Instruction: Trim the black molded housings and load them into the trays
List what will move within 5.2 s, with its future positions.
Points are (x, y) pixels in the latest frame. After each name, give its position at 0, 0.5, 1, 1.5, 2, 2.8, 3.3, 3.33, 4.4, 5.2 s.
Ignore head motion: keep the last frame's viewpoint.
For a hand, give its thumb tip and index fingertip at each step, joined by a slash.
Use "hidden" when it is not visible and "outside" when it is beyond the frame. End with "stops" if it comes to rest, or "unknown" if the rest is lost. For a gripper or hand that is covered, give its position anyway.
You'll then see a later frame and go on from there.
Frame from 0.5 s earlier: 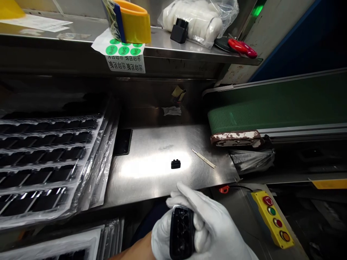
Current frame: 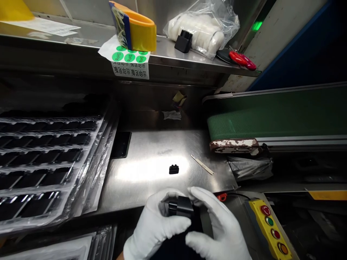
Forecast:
black molded housing: (182, 208) (181, 211) (183, 205) (183, 208) (185, 216) (187, 224) (195, 241) (195, 241) (192, 230) (195, 221)
left hand: (194, 226)/(189, 203) (189, 224)/(185, 195) (193, 223)/(181, 182) (192, 227)/(186, 201) (196, 231)/(193, 212) (184, 221)/(197, 232) (185, 230)/(207, 248) (186, 229)/(208, 248) (184, 217)/(207, 240) (190, 216)/(195, 192)
right hand: (184, 242)/(190, 192) (190, 227)/(194, 198) (196, 220)/(195, 196) (197, 225)/(199, 196) (197, 228)/(194, 202) (178, 248)/(198, 195) outside/(199, 200) outside/(200, 200) (178, 258)/(194, 193) (191, 228)/(195, 211)

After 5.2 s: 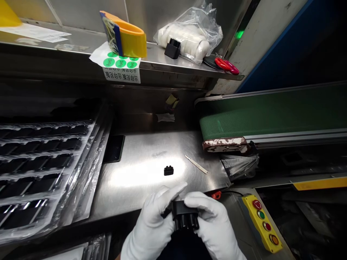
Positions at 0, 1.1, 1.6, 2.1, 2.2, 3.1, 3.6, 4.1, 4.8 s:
black molded housing: (185, 216) (185, 203) (184, 203) (177, 229) (179, 230) (180, 239) (178, 237) (180, 217) (202, 225)
left hand: (182, 213)/(186, 188) (190, 216)/(192, 201) (187, 217)/(183, 204) (174, 232)/(191, 234) (172, 232)/(191, 235) (174, 234)/(191, 242) (174, 238)/(194, 245) (189, 222)/(187, 209) (214, 236)/(213, 222)
right hand: (182, 223)/(185, 207) (186, 214)/(179, 205) (184, 212)/(178, 205) outside/(172, 204) outside/(172, 206) outside/(175, 209) outside/(172, 213) (184, 229)/(182, 213) (218, 190)/(216, 191)

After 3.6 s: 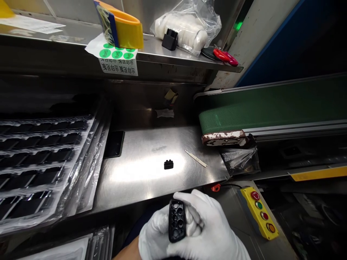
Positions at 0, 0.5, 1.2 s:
black molded housing: (177, 220) (179, 205) (200, 212)
left hand: (171, 220)/(191, 226) (187, 209)/(185, 197) (212, 221)/(211, 210)
right hand: outside/(171, 200) (183, 215)/(181, 201) (217, 183)/(215, 183)

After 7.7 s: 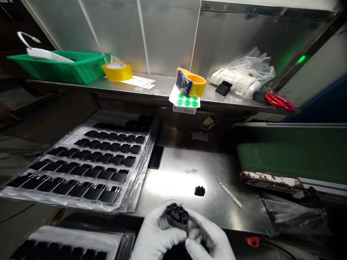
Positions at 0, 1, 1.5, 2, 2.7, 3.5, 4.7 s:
black molded housing: (177, 217) (213, 186) (227, 191) (219, 192) (222, 187) (214, 183) (219, 184)
left hand: (193, 240)/(186, 212) (222, 190)/(218, 184) (222, 196)/(229, 178) (218, 195)/(219, 183) (231, 193)/(228, 191) (224, 185)/(221, 183) (230, 191)/(223, 179)
right hand: (180, 236)/(181, 208) (219, 193)/(208, 185) (225, 201)/(221, 181) (222, 199)/(222, 183) (220, 218)/(215, 175) (221, 186)/(218, 179) (229, 192)/(225, 191)

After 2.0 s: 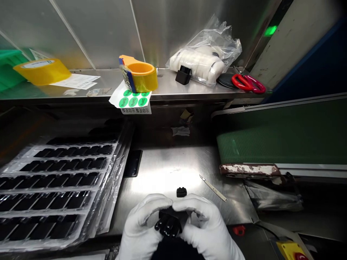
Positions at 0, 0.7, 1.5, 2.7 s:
black molded housing: (171, 222) (168, 219) (172, 205) (172, 209)
left hand: (173, 222)/(173, 208) (174, 232)/(180, 220) (182, 207)/(180, 203) (184, 218)/(178, 202)
right hand: (172, 232)/(172, 211) outside/(169, 196) (178, 208)/(179, 196) (183, 218)/(181, 216)

